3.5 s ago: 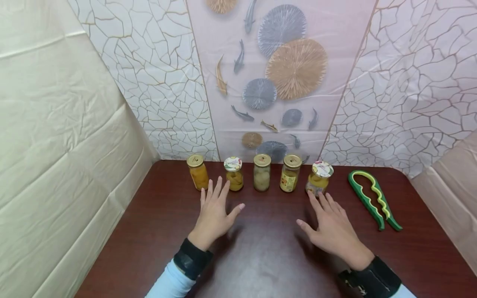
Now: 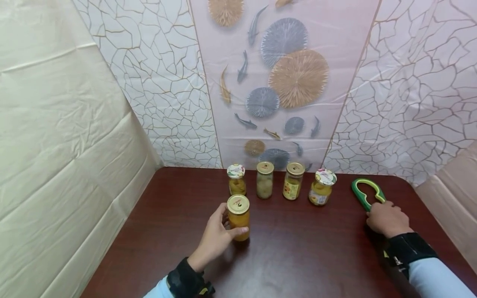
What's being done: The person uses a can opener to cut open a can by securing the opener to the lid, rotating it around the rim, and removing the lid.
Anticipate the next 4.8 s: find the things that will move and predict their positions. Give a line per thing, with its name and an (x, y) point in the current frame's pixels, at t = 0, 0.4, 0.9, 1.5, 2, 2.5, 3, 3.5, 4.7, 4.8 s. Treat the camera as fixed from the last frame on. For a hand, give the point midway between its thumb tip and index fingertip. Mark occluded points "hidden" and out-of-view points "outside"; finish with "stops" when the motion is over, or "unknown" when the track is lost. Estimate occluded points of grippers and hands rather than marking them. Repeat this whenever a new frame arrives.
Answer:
slim glass jar of orange fruit: (239, 221) (240, 219) (248, 217) (253, 217) (266, 215) (270, 219) (268, 220) (267, 226) (268, 232) (265, 229)
gold metal jar lid: (238, 204) (240, 203) (248, 200) (253, 201) (269, 199) (277, 200) (275, 199) (273, 205) (275, 212) (278, 204)
green and yellow jar opener: (370, 196) (376, 194) (369, 175) (311, 186) (288, 191) (275, 198) (269, 200) (266, 206) (271, 214) (274, 205)
left hand: (248, 216) (250, 214) (257, 213) (262, 212) (275, 210) (281, 210) (279, 210) (279, 215) (277, 223) (275, 222)
right hand: (376, 215) (381, 206) (374, 196) (328, 209) (306, 212) (293, 218) (288, 217) (285, 204) (285, 210) (289, 205)

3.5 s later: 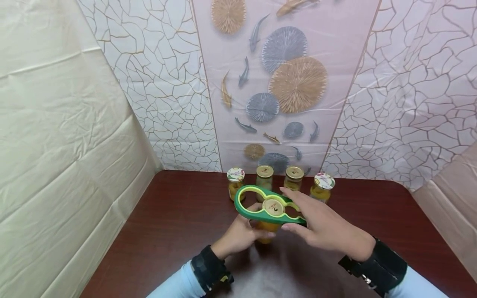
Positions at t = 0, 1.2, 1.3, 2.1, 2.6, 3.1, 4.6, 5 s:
slim glass jar of orange fruit: (267, 228) (268, 234) (266, 231) (244, 224) (217, 207) (209, 194) (210, 188) (210, 188)
gold metal jar lid: (274, 207) (275, 214) (278, 206) (298, 199) (307, 202) (310, 204) (316, 207) (315, 205)
green and yellow jar opener: (268, 206) (270, 213) (273, 205) (294, 198) (302, 200) (304, 201) (311, 204) (310, 203)
left hand: (279, 218) (277, 226) (275, 225) (254, 219) (226, 203) (216, 191) (233, 212) (247, 216)
right hand: (284, 206) (285, 213) (288, 208) (308, 201) (316, 204) (318, 206) (323, 209) (324, 207)

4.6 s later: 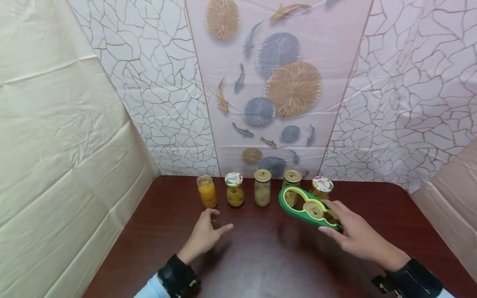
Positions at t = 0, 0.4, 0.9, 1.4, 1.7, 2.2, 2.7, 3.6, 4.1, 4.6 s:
gold metal jar lid: (314, 210) (313, 209) (296, 208) (282, 216) (282, 217) (275, 214) (244, 218) (206, 223) stops
green and yellow jar opener: (309, 208) (308, 206) (290, 205) (276, 213) (276, 213) (281, 206) (308, 193) (311, 195) (312, 197) (309, 200)
left hand: (231, 217) (245, 220) (268, 213) (285, 206) (285, 206) (280, 206) (250, 210) (217, 223) stops
right hand: (320, 212) (322, 210) (304, 209) (291, 216) (291, 217) (296, 209) (322, 198) (326, 200) (327, 203) (325, 206)

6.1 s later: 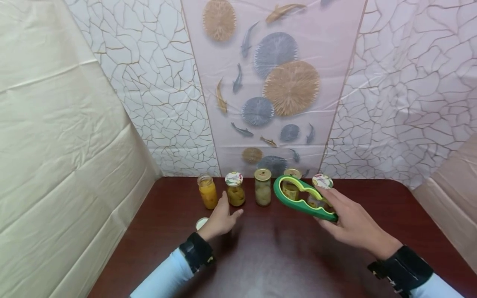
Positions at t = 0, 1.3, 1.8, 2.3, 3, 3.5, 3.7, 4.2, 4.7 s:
short glass jar of yellow fruit: (236, 193) (239, 196) (253, 219) (262, 220) (274, 225) (275, 227) (275, 227) (274, 230) (274, 231)
white patterned jar lid: (234, 178) (237, 185) (253, 206) (262, 208) (281, 207) (284, 209) (284, 209) (285, 213) (285, 215)
green and yellow jar opener: (303, 198) (301, 199) (298, 203) (291, 204) (278, 206) (276, 208) (277, 207) (278, 210) (279, 212)
left hand: (239, 199) (247, 191) (261, 210) (273, 212) (286, 215) (290, 216) (291, 216) (290, 220) (290, 223)
right hand: (320, 203) (317, 203) (311, 206) (302, 207) (292, 208) (293, 210) (292, 210) (288, 212) (287, 212)

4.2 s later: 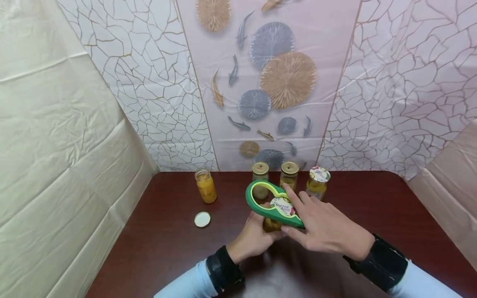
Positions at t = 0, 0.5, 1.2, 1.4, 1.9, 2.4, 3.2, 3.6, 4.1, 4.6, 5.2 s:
short glass jar of yellow fruit: (272, 223) (272, 224) (270, 226) (274, 232) (276, 236) (267, 224) (242, 203) (237, 193) (236, 188) stops
white patterned jar lid: (282, 207) (283, 208) (280, 209) (279, 214) (281, 217) (294, 205) (299, 211) (298, 213) (297, 213) (292, 213) (296, 213)
green and yellow jar opener: (276, 204) (277, 206) (273, 209) (272, 214) (274, 217) (287, 203) (291, 209) (291, 211) (290, 211) (284, 211) (288, 212)
left hand: (288, 214) (288, 216) (288, 218) (289, 224) (290, 227) (278, 223) (253, 202) (246, 194) (246, 185) (245, 182) (243, 201)
right hand: (286, 205) (285, 205) (286, 210) (291, 211) (292, 214) (308, 205) (313, 210) stops

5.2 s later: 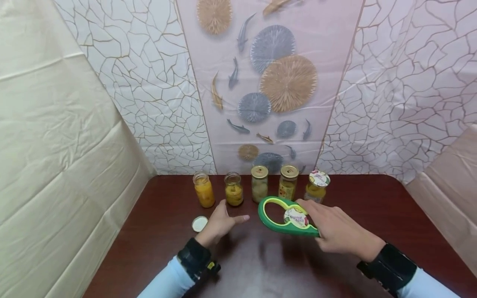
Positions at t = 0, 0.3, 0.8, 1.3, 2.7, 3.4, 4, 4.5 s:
white patterned jar lid: (296, 218) (295, 218) (288, 219) (290, 220) (260, 213) (235, 221) stops
green and yellow jar opener: (288, 216) (288, 216) (281, 218) (281, 220) (297, 195) (318, 178) stops
left hand: (242, 205) (243, 207) (285, 221) (294, 218) (269, 214) (245, 224) stops
right hand: (311, 215) (310, 216) (301, 216) (299, 219) (311, 195) (331, 180) stops

